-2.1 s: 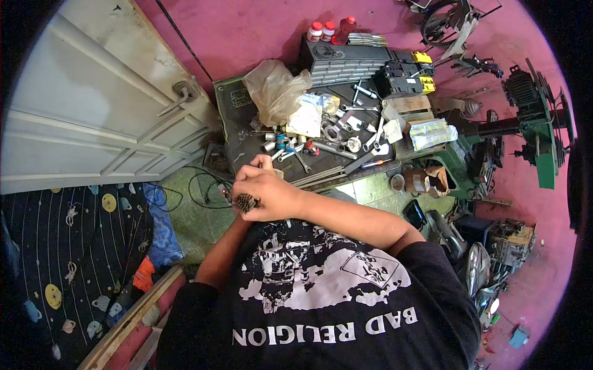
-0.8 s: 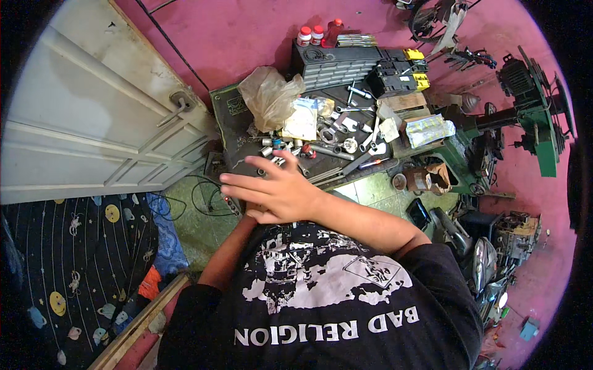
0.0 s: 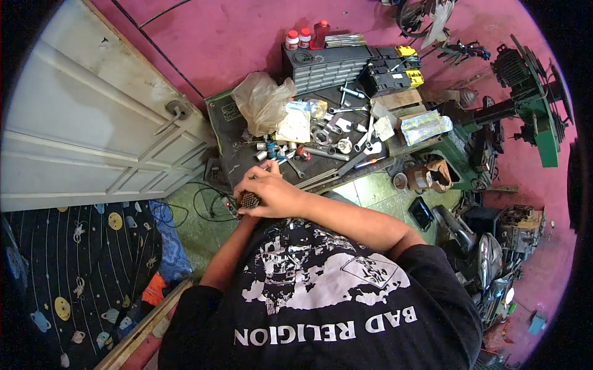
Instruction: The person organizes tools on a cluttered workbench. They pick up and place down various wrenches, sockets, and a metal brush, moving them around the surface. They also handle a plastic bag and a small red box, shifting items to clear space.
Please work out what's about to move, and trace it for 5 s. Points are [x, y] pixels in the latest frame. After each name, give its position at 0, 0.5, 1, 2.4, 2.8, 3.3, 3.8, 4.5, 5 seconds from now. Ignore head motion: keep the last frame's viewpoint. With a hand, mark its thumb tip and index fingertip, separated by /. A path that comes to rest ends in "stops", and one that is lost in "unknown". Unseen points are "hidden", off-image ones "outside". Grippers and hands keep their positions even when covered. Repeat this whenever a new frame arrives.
plastic-wrapped bundle of welding rods: [247, 201] [298, 163] [344, 163] [338, 163] stops
small bunch of gray welding rods: [316, 179] [316, 179] [316, 179] [302, 185] [290, 191] [290, 192] [289, 193] [292, 192] [295, 190]
left hand: [259, 183]/[263, 173] [285, 181]/[280, 174] [316, 177]/[311, 172] [288, 196]/[283, 181] [277, 200]/[275, 195] [279, 196]/[277, 195] [278, 194]/[276, 195] [275, 200]/[273, 197] [273, 200]/[274, 196]
right hand: [243, 213]/[244, 199] [314, 140]/[312, 144] [367, 141]/[359, 145] [327, 186]/[318, 183] [309, 187]/[304, 185] [300, 186]/[302, 182] [301, 189]/[303, 184] [316, 186]/[314, 183] [321, 184]/[317, 183]

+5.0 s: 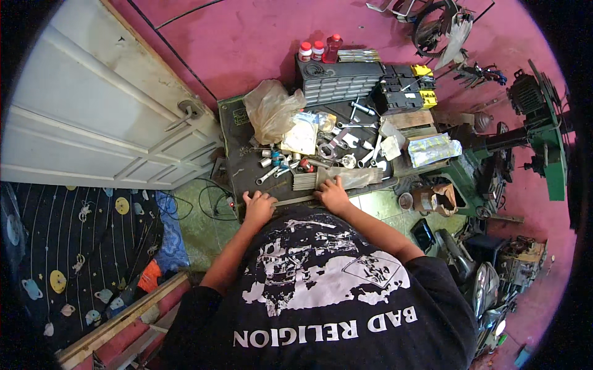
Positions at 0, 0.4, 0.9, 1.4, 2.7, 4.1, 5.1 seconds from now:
small bunch of gray welding rods: [295, 200] [293, 200] [292, 200] [293, 199] [292, 200] [292, 185] [284, 184]
left hand: [273, 207]/[274, 203] [273, 206]/[271, 206] [273, 204]/[270, 202] [273, 207]/[273, 205] [273, 207]/[271, 203] [269, 195]/[269, 192] [281, 194]/[282, 187]
right hand: [322, 196]/[318, 195] [316, 197]/[315, 196] [313, 199]/[315, 197] [313, 198]/[314, 195] [313, 196]/[313, 193] [324, 184]/[321, 179] [281, 189]/[279, 183]

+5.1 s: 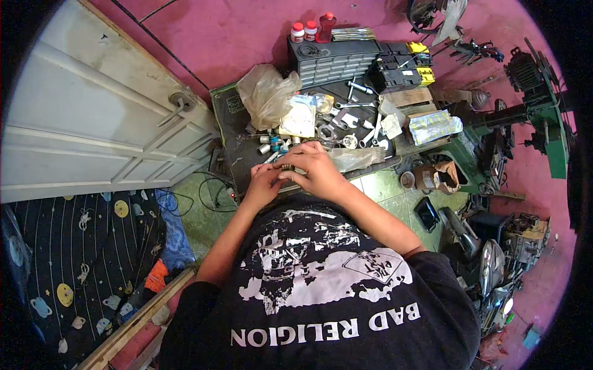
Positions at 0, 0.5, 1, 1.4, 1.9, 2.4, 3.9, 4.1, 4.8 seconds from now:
small bunch of gray welding rods: [286, 169] [291, 164] [379, 161] [410, 160] [430, 131] [357, 108] [392, 166] [384, 164] hidden
left hand: [284, 180]/[284, 173] [285, 179]/[286, 173] [318, 168]/[319, 168] [369, 151]/[369, 141] [410, 144]/[405, 143] [367, 113]/[368, 113] [356, 160]/[353, 155] [361, 162]/[361, 156] [338, 166]/[334, 159]
right hand: [285, 174]/[282, 168] [291, 171]/[288, 168] [425, 152]/[418, 150] [447, 165]/[440, 163] [445, 119]/[438, 116] [391, 152]/[387, 152] [427, 170]/[425, 174] [419, 166]/[417, 169] [376, 157]/[377, 153]

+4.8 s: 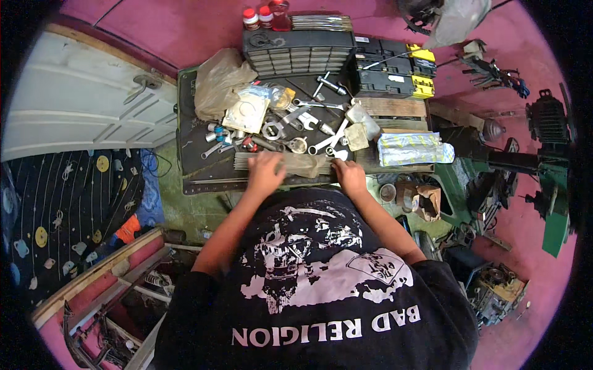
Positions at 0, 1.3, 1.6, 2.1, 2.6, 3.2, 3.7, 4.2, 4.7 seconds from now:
small bunch of gray welding rods: [241, 181] [240, 176] [239, 176] [240, 178] [242, 176] [214, 172] [198, 168] [201, 160] [247, 152]
left hand: [282, 168]/[279, 159] [227, 175]/[227, 174] [227, 175]/[225, 172] [227, 181]/[226, 176] [228, 182]/[228, 177] [214, 173]/[216, 169] [215, 175]/[219, 166] [212, 169]/[214, 162] [236, 145]/[243, 142]
right hand: [333, 166]/[337, 162] [261, 176]/[261, 169] [257, 177]/[259, 171] [257, 178]/[258, 174] [259, 176]/[262, 175] [222, 186]/[215, 172] [185, 177]/[181, 170] [200, 178]/[196, 153] [294, 183]/[291, 180]

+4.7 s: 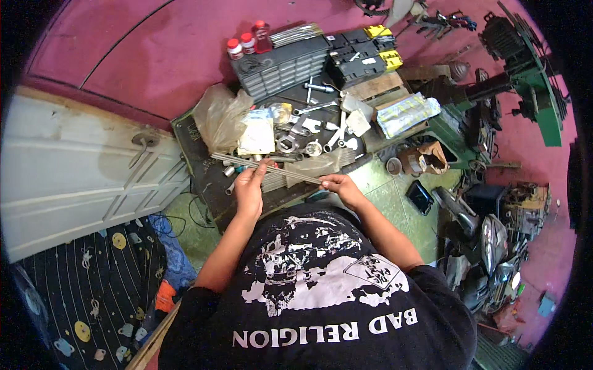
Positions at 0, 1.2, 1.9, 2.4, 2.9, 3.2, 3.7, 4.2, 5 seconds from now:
plastic-wrapped bundle of welding rods: [309, 168] [309, 168] [309, 168] [310, 169] [312, 170] [314, 174] [310, 169] [264, 174] [256, 202]
small bunch of gray welding rods: [273, 170] [378, 163] [333, 165] hidden hidden hidden hidden hidden hidden
left hand: [263, 166]/[268, 163] [342, 161]/[346, 162] [329, 167]/[334, 166] [287, 189]/[277, 169] [282, 193]/[279, 174] [284, 194]/[281, 186] [285, 195]/[282, 181] [275, 174]/[265, 163] [253, 184]/[270, 168]
right hand: [323, 184]/[318, 183] [416, 163]/[415, 161] [342, 161]/[343, 158] [348, 161]/[344, 150] [348, 167]/[342, 156] [345, 165]/[341, 159] [351, 159]/[341, 151] [255, 171]/[259, 162] [247, 212]/[252, 201]

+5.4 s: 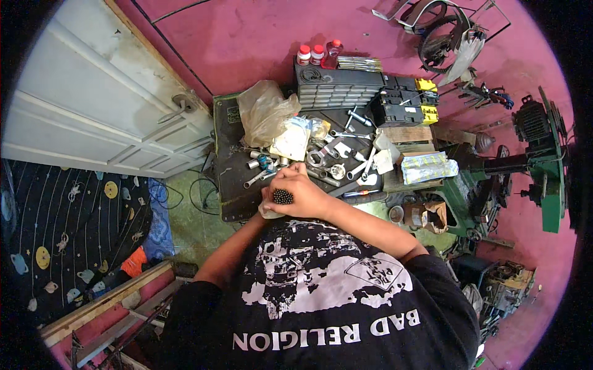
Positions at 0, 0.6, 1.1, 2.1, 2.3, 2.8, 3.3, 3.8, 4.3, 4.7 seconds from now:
plastic-wrapped bundle of welding rods: [279, 200] [275, 210] [275, 208] [280, 206] [284, 204] [286, 202] [285, 202] [316, 184] [314, 195] [316, 192]
left hand: [281, 183]/[297, 175] [291, 191]/[301, 180] [295, 198]/[301, 185] [290, 201]/[291, 186] [266, 205]/[267, 191] [285, 184]/[295, 171] [283, 186]/[295, 173] [255, 186]/[257, 174] [280, 186]/[289, 167] [317, 174]/[329, 164]
right hand: [270, 210]/[272, 196] [284, 220]/[273, 198] [284, 221]/[268, 200] [271, 216]/[276, 207] [272, 211]/[278, 205] [274, 210]/[271, 192] [274, 207]/[273, 193] [312, 171]/[316, 174] [306, 186]/[311, 186] [301, 195]/[304, 179]

